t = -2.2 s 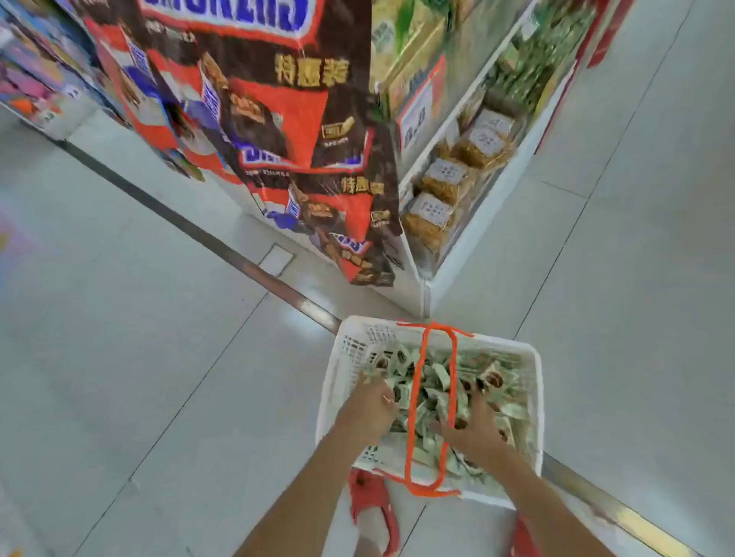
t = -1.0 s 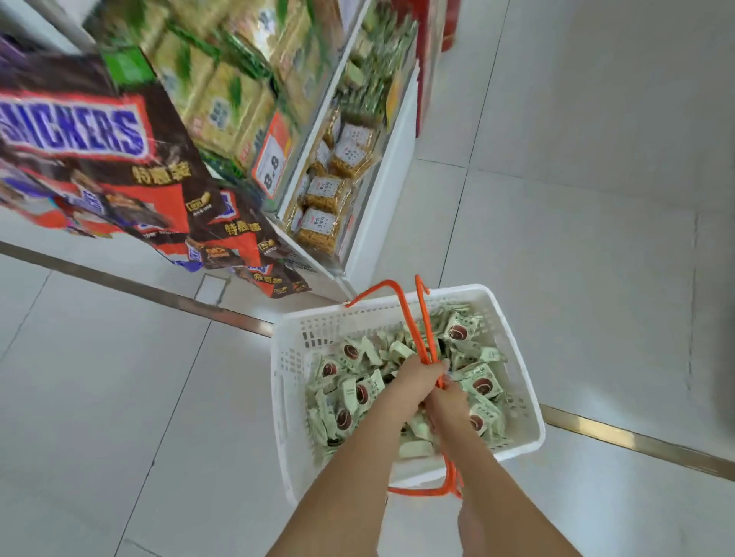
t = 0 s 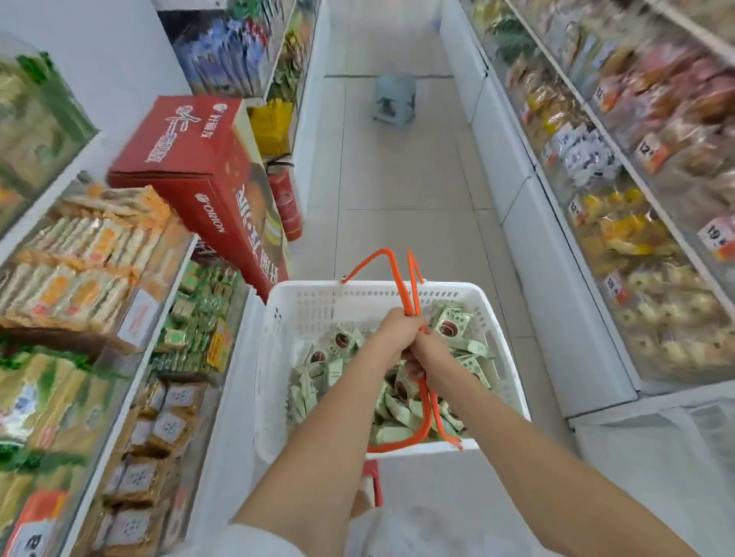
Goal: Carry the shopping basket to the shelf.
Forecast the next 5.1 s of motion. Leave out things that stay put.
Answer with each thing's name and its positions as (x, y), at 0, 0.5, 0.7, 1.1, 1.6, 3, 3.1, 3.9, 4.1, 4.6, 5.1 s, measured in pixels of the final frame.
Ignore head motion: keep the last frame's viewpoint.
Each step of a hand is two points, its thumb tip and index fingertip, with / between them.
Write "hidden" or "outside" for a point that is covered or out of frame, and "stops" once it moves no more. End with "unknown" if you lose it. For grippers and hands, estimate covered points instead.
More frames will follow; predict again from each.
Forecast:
white shopping basket with orange handles: (388, 370) (396, 186) (401, 125) (398, 54) (400, 11) outside outside (472, 2) (473, 10) (465, 36) (458, 59)
left hand: (425, 317)/(425, 324) (421, 164)/(422, 165) (421, 108)/(421, 108) (414, 39)/(415, 37) (416, 3)/(415, 1) outside outside (480, 6)/(479, 12) (479, 15)/(480, 12) (468, 42)/(468, 48) (460, 66)/(461, 71)
right hand: (410, 330)/(401, 341) (411, 169)/(406, 171) (413, 114)/(410, 111) (408, 46)/(405, 43) (410, 6)/(406, 3) outside outside (471, 14)/(470, 8) (471, 24)/(470, 22) (463, 43)/(461, 39) (455, 66)/(454, 62)

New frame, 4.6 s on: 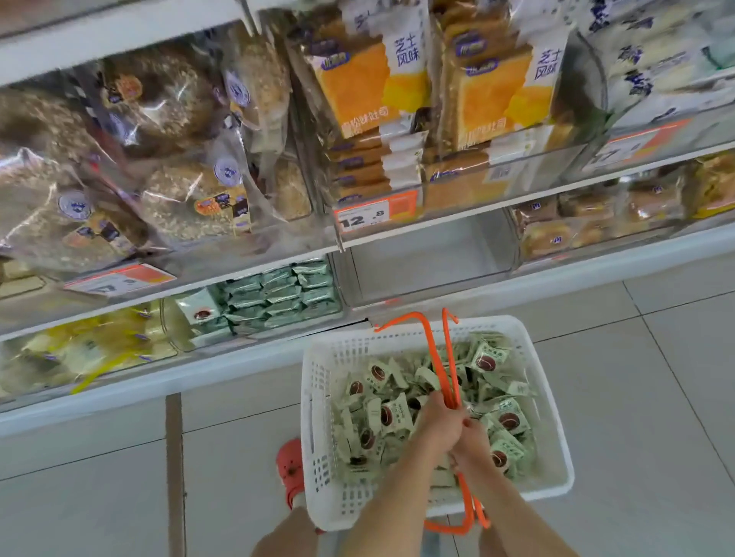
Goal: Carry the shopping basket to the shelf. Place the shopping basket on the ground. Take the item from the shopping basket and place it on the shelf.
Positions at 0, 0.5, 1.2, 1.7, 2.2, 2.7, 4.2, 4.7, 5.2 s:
white shopping basket with orange handles: (434, 419) (406, 419) (410, 399) (413, 407) (414, 412) (419, 394) (426, 360) stops
left hand: (465, 400)/(457, 395) (436, 402)/(432, 395) (421, 396)/(415, 396) (415, 389)/(411, 397) (351, 381)/(354, 384) (322, 396)/(318, 395) (367, 237)/(378, 220) (353, 186)/(345, 180) (360, 200)/(353, 200)
right hand: (445, 417)/(440, 430) (423, 417)/(417, 424) (398, 414)/(403, 427) (397, 415)/(401, 432) (474, 386)/(477, 384) (498, 382)/(501, 374) (400, 252)/(399, 235) (348, 211)/(361, 192) (366, 206)/(381, 194)

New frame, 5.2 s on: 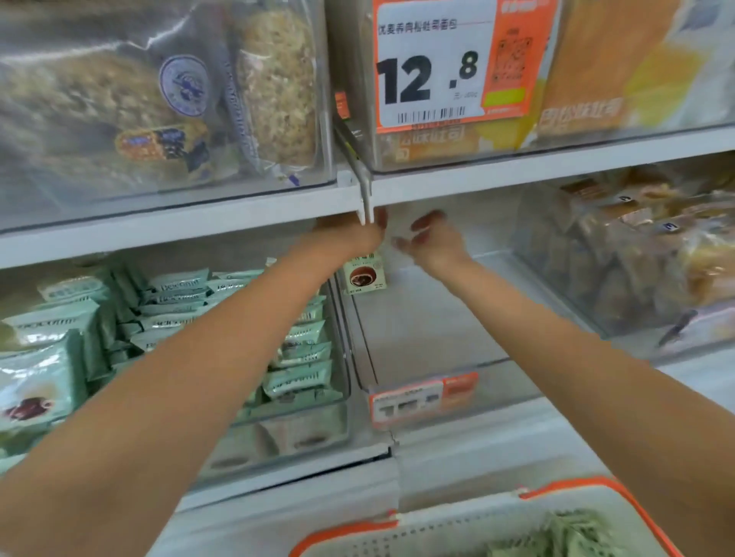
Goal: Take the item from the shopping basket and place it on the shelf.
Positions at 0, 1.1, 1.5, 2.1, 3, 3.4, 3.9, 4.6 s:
pale green snack packet: (364, 272) (363, 253) stops
small stack of pale green snack packets: hidden outside (512, 495) (373, 268) (367, 272) stops
left hand: (385, 226)/(373, 234) outside/(507, 533) (516, 553)/(487, 415) (399, 404)/(377, 384) (397, 407)/(379, 382) (460, 512)/(479, 495) outside outside/(506, 533)
right hand: (393, 238)/(415, 227) outside/(512, 556) (512, 502)/(512, 457) (374, 273)/(388, 259) (390, 262)/(403, 242) (553, 541)/(525, 510) outside outside/(564, 541)

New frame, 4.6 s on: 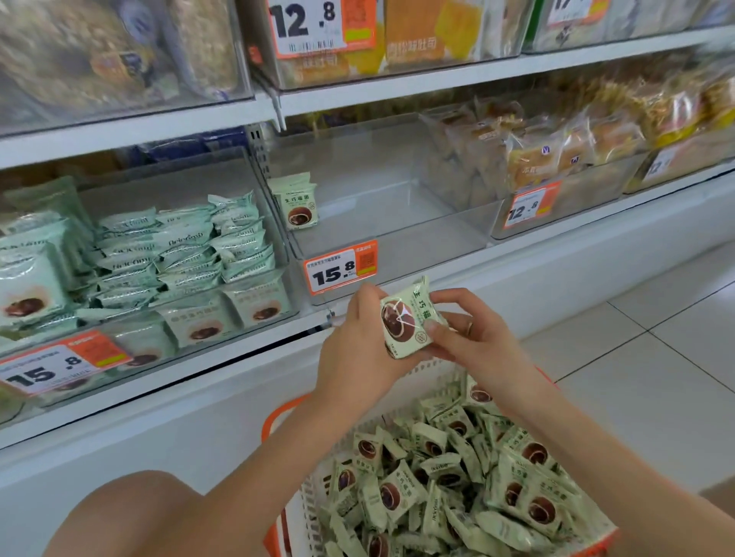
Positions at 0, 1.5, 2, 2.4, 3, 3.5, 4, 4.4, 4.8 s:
small stack of pale green snack packets: (407, 318) (301, 209) stops
left hand: (436, 350)/(388, 306) (308, 283)/(316, 262) (308, 278)/(315, 263) (309, 276)/(315, 262) (311, 276)/(314, 263) (376, 362)/(400, 342) (412, 487)/(418, 463) (430, 479)/(431, 461) (451, 446)/(430, 376)
right hand: (424, 326)/(421, 306) (299, 206)/(307, 191) (308, 210)/(319, 194) (305, 216)/(313, 199) (318, 216)/(330, 195) (469, 337)/(448, 330) (507, 455)/(494, 447) (511, 484)/(496, 473) (443, 383)/(444, 374)

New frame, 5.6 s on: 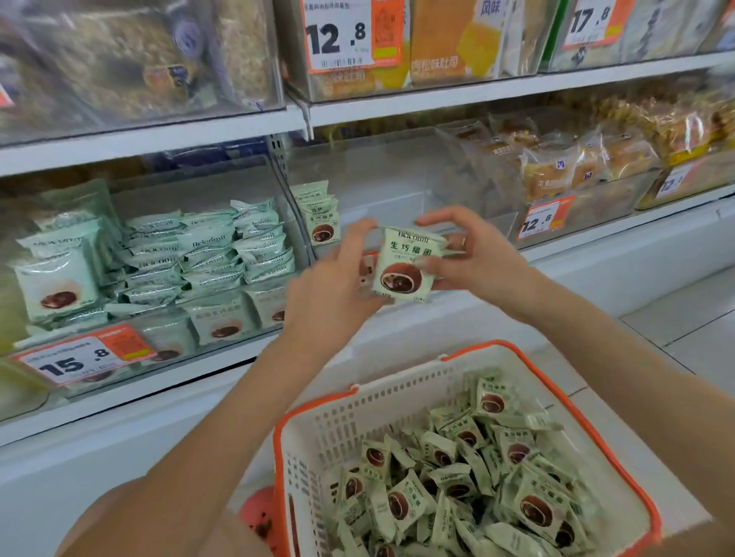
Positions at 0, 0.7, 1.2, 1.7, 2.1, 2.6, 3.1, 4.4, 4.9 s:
small stack of pale green snack packets: (407, 265) (328, 229) stops
small stack of pale green snack packets: hidden hidden hidden hidden hidden hidden (469, 412) (332, 241) (332, 237)
left hand: (393, 286)/(369, 214) (322, 300)/(343, 265) (319, 298)/(343, 267) (366, 280)/(392, 262) (397, 464)/(417, 454) (443, 482)/(463, 456) (475, 446)/(466, 357) (332, 290)/(342, 253) (334, 294)/(341, 258)
right hand: (418, 267)/(416, 230) (331, 229)/(329, 213) (329, 234)/(335, 203) (465, 219)/(453, 202) (530, 479)/(528, 422) (527, 499)/(535, 474) (466, 385)/(465, 375) (329, 240)/(333, 219) (331, 236)/(337, 212)

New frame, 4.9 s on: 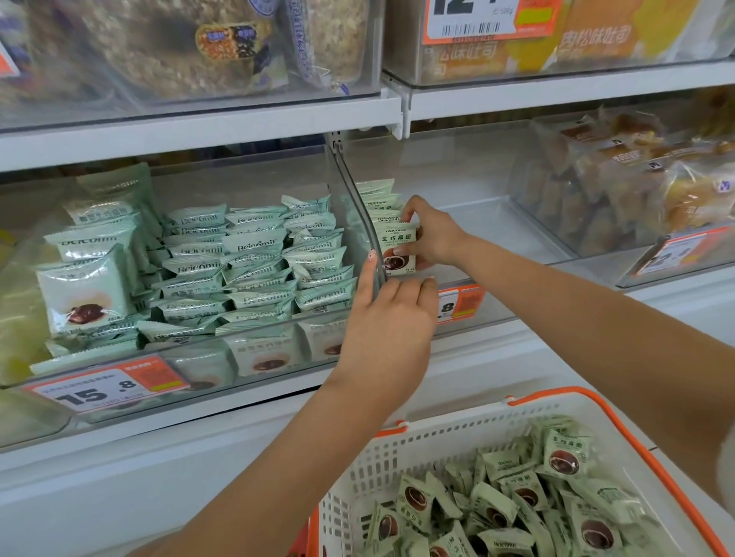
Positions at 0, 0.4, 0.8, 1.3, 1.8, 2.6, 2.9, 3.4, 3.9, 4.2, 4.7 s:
small stack of pale green snack packets: hidden hidden hidden hidden hidden (574, 456) (486, 224) (403, 262) (403, 262) (400, 256) (400, 256)
left hand: (403, 332)/(417, 289) (404, 334)/(417, 290) (402, 333)/(420, 282) (506, 498)/(519, 495) outside (535, 482)/(555, 382) (388, 345)/(412, 287) (386, 337)/(407, 300) (388, 345)/(403, 305) (414, 333)/(436, 309) (549, 545)/(557, 523)
right hand: (396, 249)/(406, 222) (393, 250)/(411, 221) (404, 242)/(430, 203) (604, 520)/(625, 489) outside (580, 441)/(588, 427) (487, 223)/(502, 201) (402, 258)/(410, 238) (399, 258)/(415, 232) (491, 191)/(509, 180) outside/(626, 551)

